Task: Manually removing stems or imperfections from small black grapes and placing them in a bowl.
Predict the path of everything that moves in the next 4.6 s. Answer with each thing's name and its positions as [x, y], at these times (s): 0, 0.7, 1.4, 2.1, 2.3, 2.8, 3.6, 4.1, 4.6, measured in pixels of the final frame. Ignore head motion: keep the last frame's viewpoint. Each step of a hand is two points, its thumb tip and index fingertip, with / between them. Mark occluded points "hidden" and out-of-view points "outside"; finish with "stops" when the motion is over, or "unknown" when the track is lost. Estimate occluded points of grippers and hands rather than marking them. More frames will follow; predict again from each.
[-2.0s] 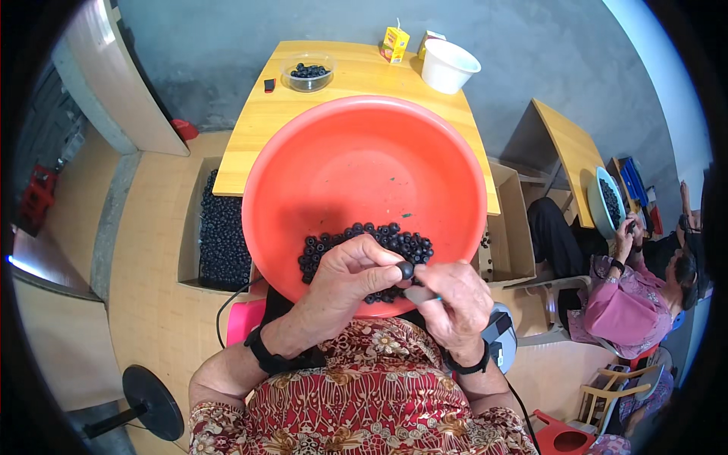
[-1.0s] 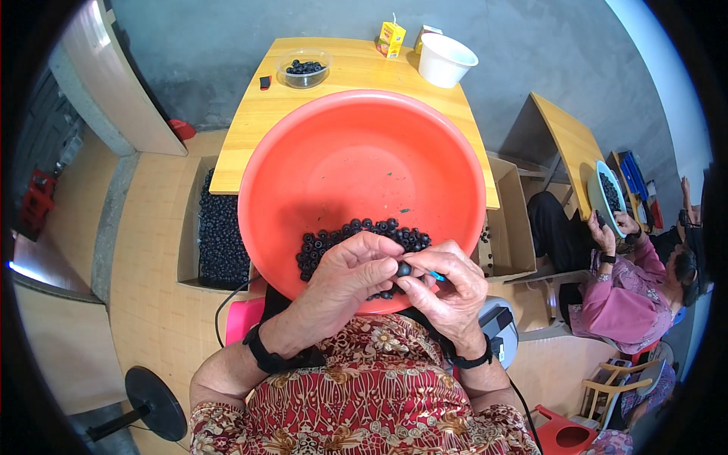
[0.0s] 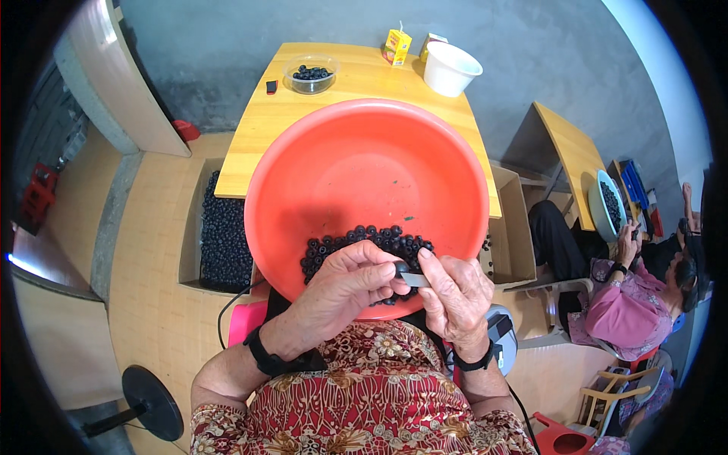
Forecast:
small knife with blue handle: [420, 281] [438, 261] [411, 281] [393, 303] [401, 307] [457, 257] [495, 238] [447, 261] [439, 267]
small black grape: [402, 268] [396, 268] [396, 272] [394, 271] [378, 268] hidden hidden hidden hidden
small black grape: hidden hidden hidden hidden hidden hidden hidden [426, 248] [417, 260]
left hand: [384, 268]/[391, 263] [383, 267]/[390, 265] [382, 269]/[388, 265] [386, 270]/[387, 268] [368, 267]/[367, 265] [202, 223]/[198, 207] [392, 231]/[398, 222] [413, 251]/[422, 243] [407, 258]/[412, 251]
right hand: [419, 282]/[424, 252] [432, 264]/[440, 238] [415, 286]/[418, 254] [402, 288]/[402, 270] [407, 289]/[403, 273] [450, 254]/[453, 236] [487, 236]/[492, 226] [423, 268]/[437, 245] [421, 275]/[428, 250]

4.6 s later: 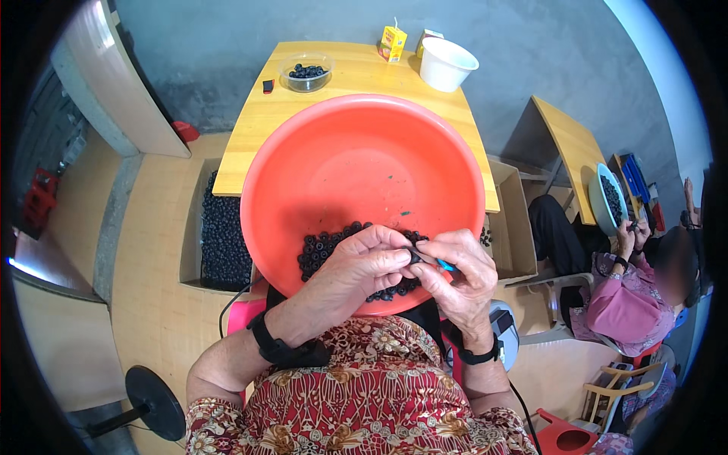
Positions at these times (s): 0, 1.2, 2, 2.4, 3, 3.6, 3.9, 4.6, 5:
small knife with blue handle: [435, 262] [415, 284] [421, 274] [411, 269] [417, 288] [405, 301] [408, 295] [474, 252] [492, 249]
small black grape: [412, 255] [405, 258] [403, 264] [395, 262] [397, 264] [397, 263] [377, 262] hidden hidden
left hand: [402, 252]/[407, 245] [396, 264]/[404, 254] [388, 267]/[395, 257] [383, 265]/[387, 260] [384, 261]/[389, 258] [384, 263]/[387, 260] [362, 263]/[362, 254] [321, 248]/[329, 229] [376, 263]/[377, 254]
right hand: [416, 270]/[422, 244] [408, 289]/[415, 256] [424, 275]/[426, 247] [423, 271]/[420, 243] [409, 283]/[413, 252] [408, 285]/[405, 265] [415, 285]/[404, 269] [461, 245]/[464, 233] [477, 239]/[483, 231]

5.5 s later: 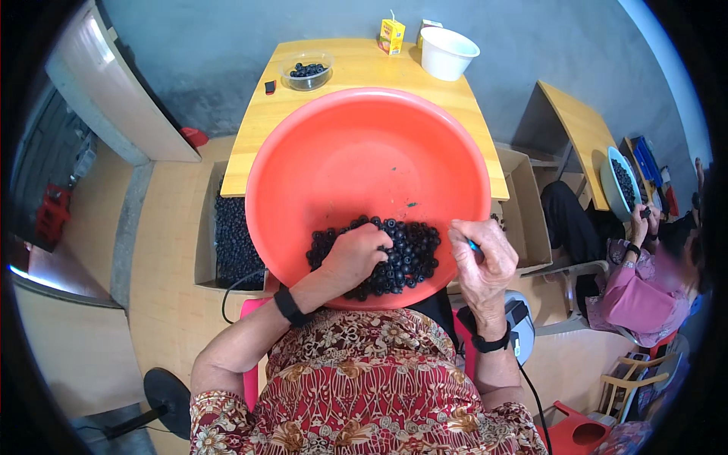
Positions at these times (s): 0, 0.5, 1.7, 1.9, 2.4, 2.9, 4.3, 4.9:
small knife with blue handle: [468, 241] [435, 260] [428, 253] [422, 258] [418, 258] [441, 218] [443, 261] [413, 293]
small black grape: hidden [416, 249] [409, 245] [409, 245] [407, 245] [410, 266] [415, 258] [409, 254]
left hand: [379, 256]/[383, 248] [408, 241]/[409, 240] [399, 247]/[403, 235] [395, 246]/[403, 234] [394, 249]/[401, 238] [401, 263]/[400, 260] [402, 259]/[405, 251] [393, 252]/[401, 243]
right hand: [455, 237]/[458, 226] [418, 262]/[424, 241] [433, 263]/[440, 242] [429, 267]/[431, 247] [426, 268]/[428, 248] [449, 231]/[451, 214] [419, 270]/[422, 242] [421, 281]/[413, 261]

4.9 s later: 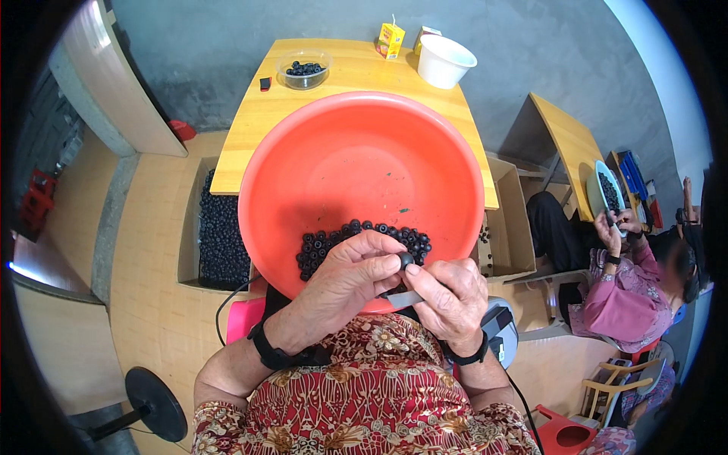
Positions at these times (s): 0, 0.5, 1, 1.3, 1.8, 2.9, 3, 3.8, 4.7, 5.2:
small knife with blue handle: [407, 299] [417, 273] [413, 271] [414, 244] [410, 284] hidden hidden [460, 227] [435, 236] [445, 258]
small black grape: [405, 260] [404, 261] [402, 264] [405, 280] [401, 262] hidden hidden hidden hidden hidden
small black grape: hidden hidden hidden hidden hidden hidden hidden hidden [403, 232] [416, 252]
left hand: [390, 259]/[397, 249] [389, 259]/[391, 249] [388, 261]/[390, 254] [394, 276]/[395, 270] [389, 261]/[392, 257] [193, 211]/[190, 193] [206, 206]/[204, 188] [379, 228]/[387, 223] [398, 233]/[402, 219] [406, 257]/[415, 242]
right hand: [414, 287]/[410, 269] [413, 285]/[423, 258] [413, 280]/[421, 255] [423, 258]/[430, 240] [405, 284]/[414, 258] [432, 249]/[435, 226] [436, 242]/[439, 220] [464, 239]/[465, 233] [445, 244]/[435, 244] [447, 266]/[452, 245]

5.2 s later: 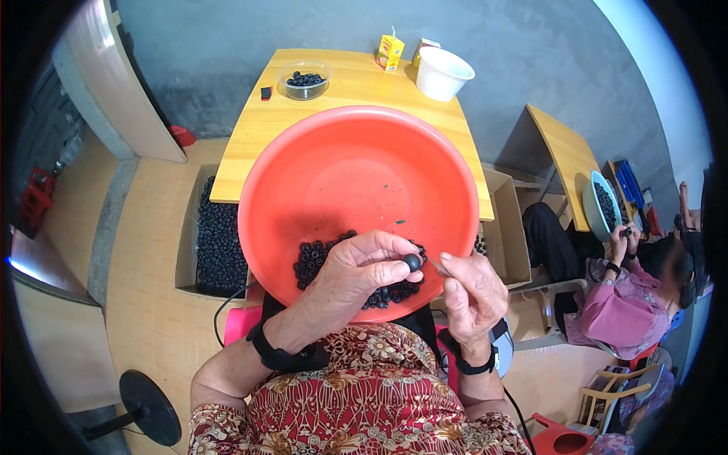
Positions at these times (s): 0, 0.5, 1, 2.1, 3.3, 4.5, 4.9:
small knife with blue handle: [440, 268] [411, 288] [407, 286] [411, 280] [408, 284] [401, 281] [404, 278]
small black grape: [412, 263] [409, 265] [409, 269] [403, 269] [401, 268] [394, 268] [396, 261]
left hand: [402, 268]/[411, 253] [397, 267]/[407, 254] [399, 272]/[411, 260] [386, 267]/[391, 264] [383, 266]/[384, 264] [382, 273]/[383, 260] [385, 271]/[391, 259]
right hand: [442, 277]/[447, 256] [418, 295]/[419, 273] [416, 294]/[416, 271] [418, 288]/[418, 270] [401, 283]/[411, 264] [399, 282]/[402, 263] [402, 279]/[404, 261]

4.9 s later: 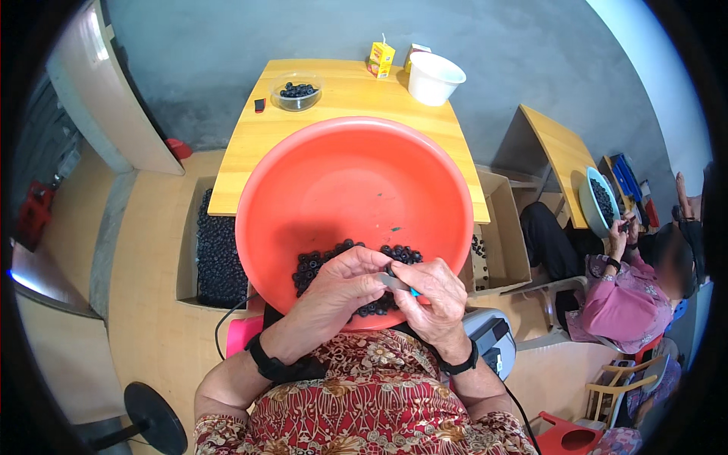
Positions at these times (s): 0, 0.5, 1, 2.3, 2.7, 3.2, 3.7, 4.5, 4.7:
small knife with blue handle: [399, 284] [402, 290] [416, 290] [474, 257] [409, 278] [413, 278] [420, 271] [400, 281] [397, 281]
small black grape: [391, 268] [390, 274] [372, 274] hidden hidden hidden hidden hidden hidden
left hand: [380, 278]/[385, 266] [380, 279]/[380, 267] [363, 276]/[362, 264] [370, 280]/[373, 269] [387, 279]/[390, 266] [386, 277]/[384, 261] [388, 287]/[392, 266] [384, 286]/[382, 271] [380, 285]/[377, 272]
right hand: [397, 286]/[398, 267] [397, 290]/[400, 274] [411, 287]/[411, 278] [458, 253]/[464, 250] [402, 281]/[404, 273] [402, 281]/[404, 268] [423, 281]/[424, 263] [410, 287]/[410, 272] [408, 288]/[406, 272]

